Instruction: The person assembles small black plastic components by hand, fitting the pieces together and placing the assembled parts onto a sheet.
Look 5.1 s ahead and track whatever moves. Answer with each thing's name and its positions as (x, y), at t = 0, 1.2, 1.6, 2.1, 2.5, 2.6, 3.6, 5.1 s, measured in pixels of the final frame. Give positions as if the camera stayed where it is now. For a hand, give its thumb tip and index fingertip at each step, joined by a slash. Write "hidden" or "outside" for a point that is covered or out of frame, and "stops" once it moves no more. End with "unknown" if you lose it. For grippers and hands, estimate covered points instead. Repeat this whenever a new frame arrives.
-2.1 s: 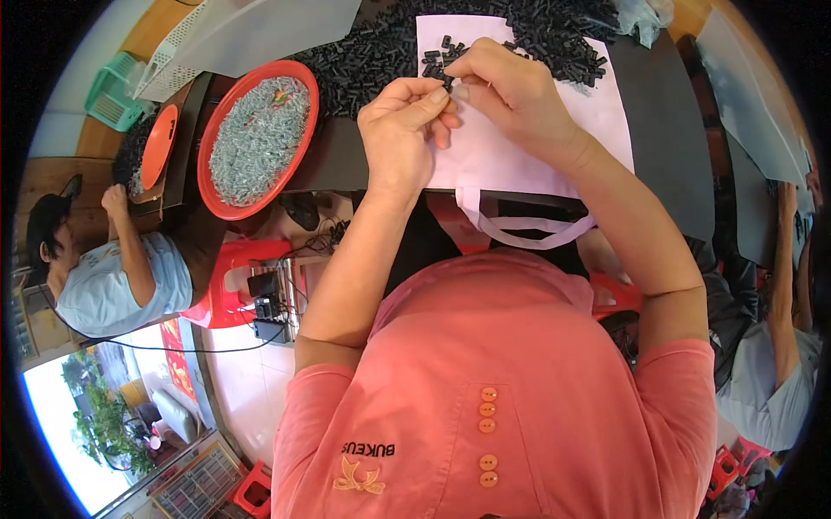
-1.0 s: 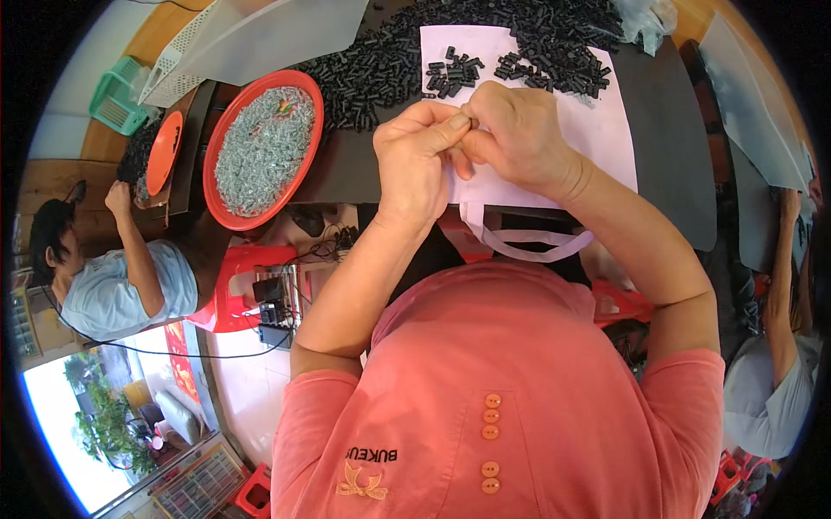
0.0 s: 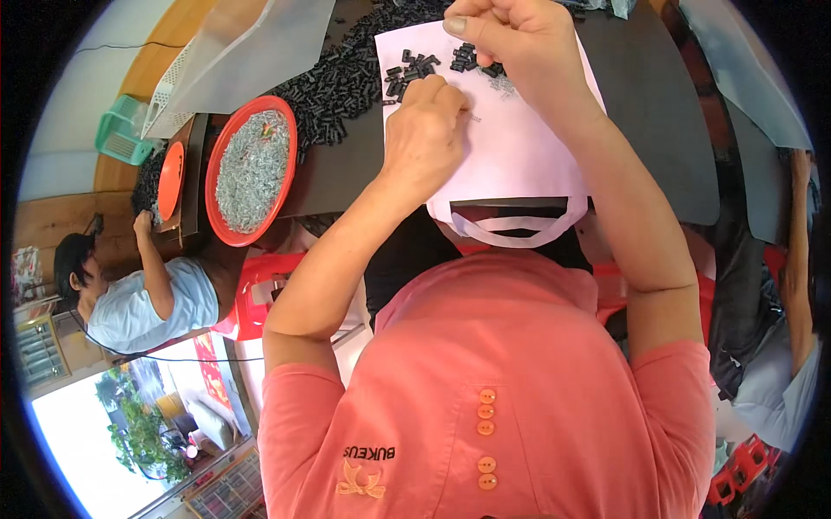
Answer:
small black plastic sleeve: hidden hidden hidden hidden (431, 68) (429, 72) (428, 101) (419, 99)
left hand: (464, 117)/(465, 108) (390, 49)/(402, 37) (390, 61)/(407, 51) (403, 58)/(403, 51) (423, 67)/(429, 70) (422, 72)/(428, 72) (427, 108)/(432, 94) (422, 106)/(424, 96)
right hand: (451, 23)/(456, 22) (445, 32)/(436, 30) (443, 32)/(436, 31) (446, 35)/(441, 34) (430, 55)/(426, 54) (428, 60)/(425, 60) (452, 41)/(449, 35) (450, 50)/(445, 44)

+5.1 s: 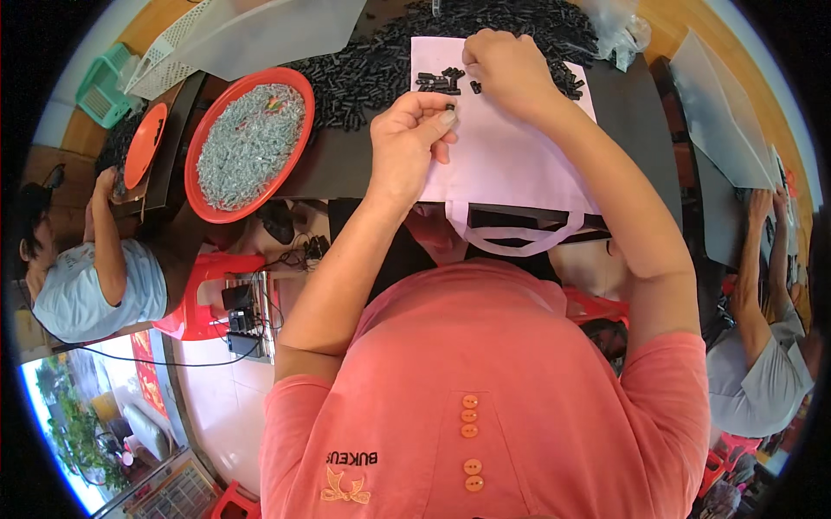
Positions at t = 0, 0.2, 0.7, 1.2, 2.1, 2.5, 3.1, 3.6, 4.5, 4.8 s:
left hand: (452, 115)/(453, 106) (445, 111)/(447, 103) (437, 109)/(439, 103) (444, 116)/(444, 108) (441, 113)/(444, 112) (430, 104)/(437, 109) (451, 80)/(451, 73) (512, 118)/(511, 105) (488, 114)/(483, 104) (490, 104)/(484, 97)
right hand: (479, 70)/(475, 64) (451, 87)/(445, 83) (441, 95)/(434, 89) (450, 100)/(448, 96) (441, 123)/(450, 104) (429, 123)/(443, 103) (535, 29)/(540, 24) (540, 25)/(544, 22) (515, 32)/(520, 31) (497, 37)/(499, 35)

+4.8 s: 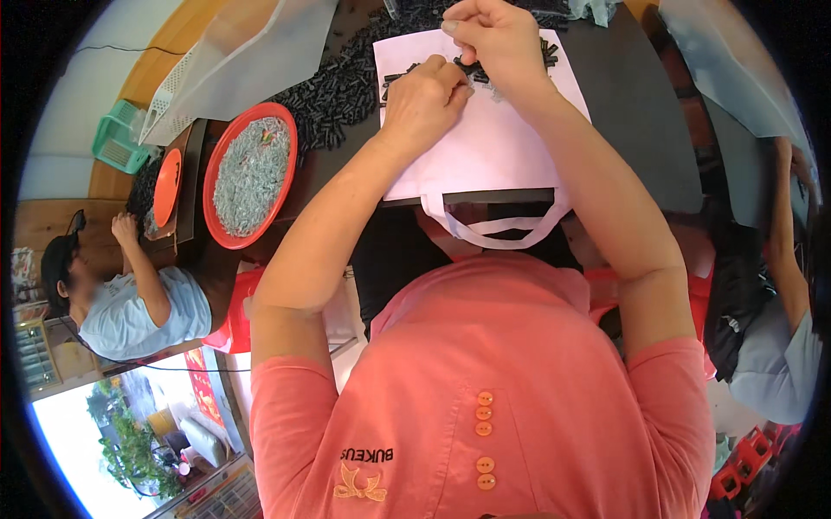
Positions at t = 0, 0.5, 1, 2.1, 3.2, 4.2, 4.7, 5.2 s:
left hand: (465, 92)/(457, 87) (437, 79)/(431, 76) (432, 93)/(427, 97) (416, 94)/(421, 101) (387, 81)/(386, 72) (373, 113)/(442, 109) (381, 227)/(487, 187) (350, 279)/(492, 222)
right hand: (445, 24)/(447, 21) (448, 62)/(461, 72) (437, 86)/(445, 98) (436, 98)/(429, 92) (441, 90)/(441, 86) (453, 68)/(455, 69) (444, 79)/(448, 78) (449, 80)/(450, 79)

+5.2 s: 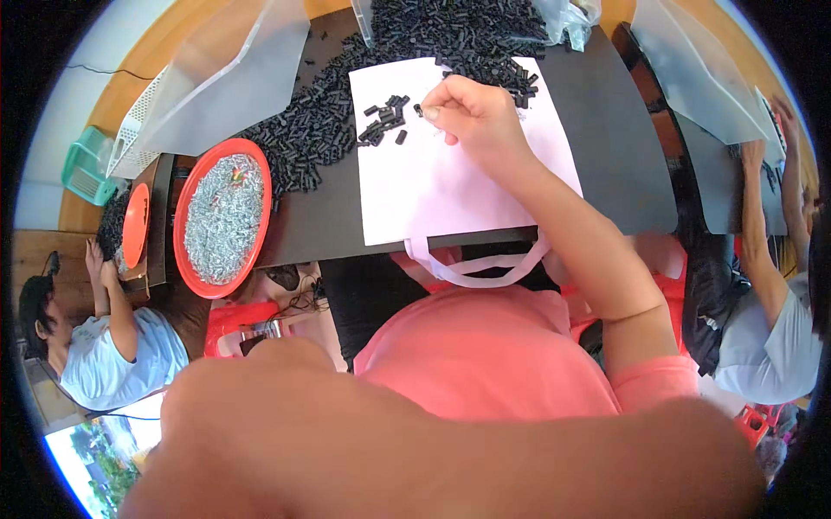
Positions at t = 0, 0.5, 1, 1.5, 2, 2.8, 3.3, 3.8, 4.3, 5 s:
small black plastic sleeve: hidden hidden hidden hidden hidden (399, 110) (411, 130) (404, 120) (411, 137) (402, 119)
tiny silver metal clip: hidden hidden hidden hidden hidden (433, 103) (415, 119) (415, 121) (413, 132) hidden
left hand: (462, 445)/(584, 381) (375, 509)/(544, 488) outside outside (529, 224)/(521, 218) (392, 117)/(391, 114) (411, 135)/(408, 128) (404, 127)/(401, 121) (409, 144)/(403, 133) (397, 129)/(393, 116)
right hand: (430, 115)/(431, 114) (431, 112)/(432, 112) (443, 107)/(438, 103) (430, 113)/(432, 112) (451, 95)/(445, 93) (444, 104)/(441, 103) (432, 120)/(425, 113) (429, 120)/(425, 115) (430, 130)/(420, 122) (419, 130)/(416, 119)

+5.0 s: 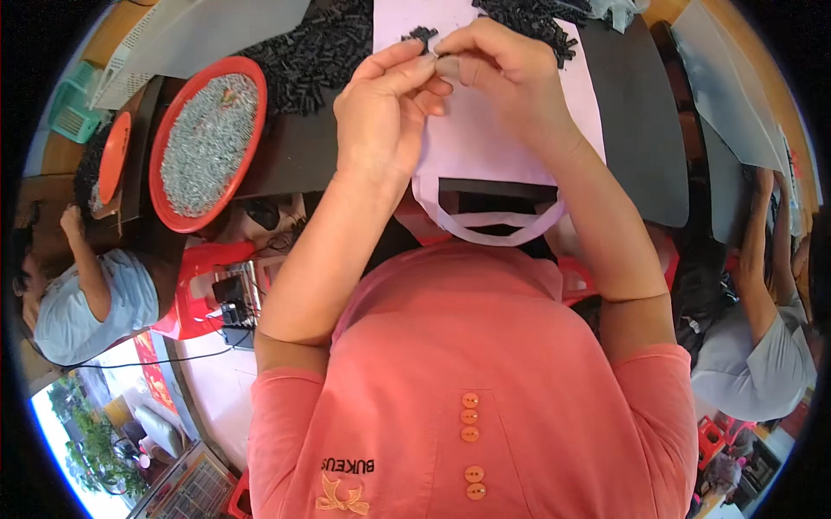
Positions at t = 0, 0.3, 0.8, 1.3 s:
left hand: (423, 61)/(419, 49) (382, 168)/(377, 167) outside outside

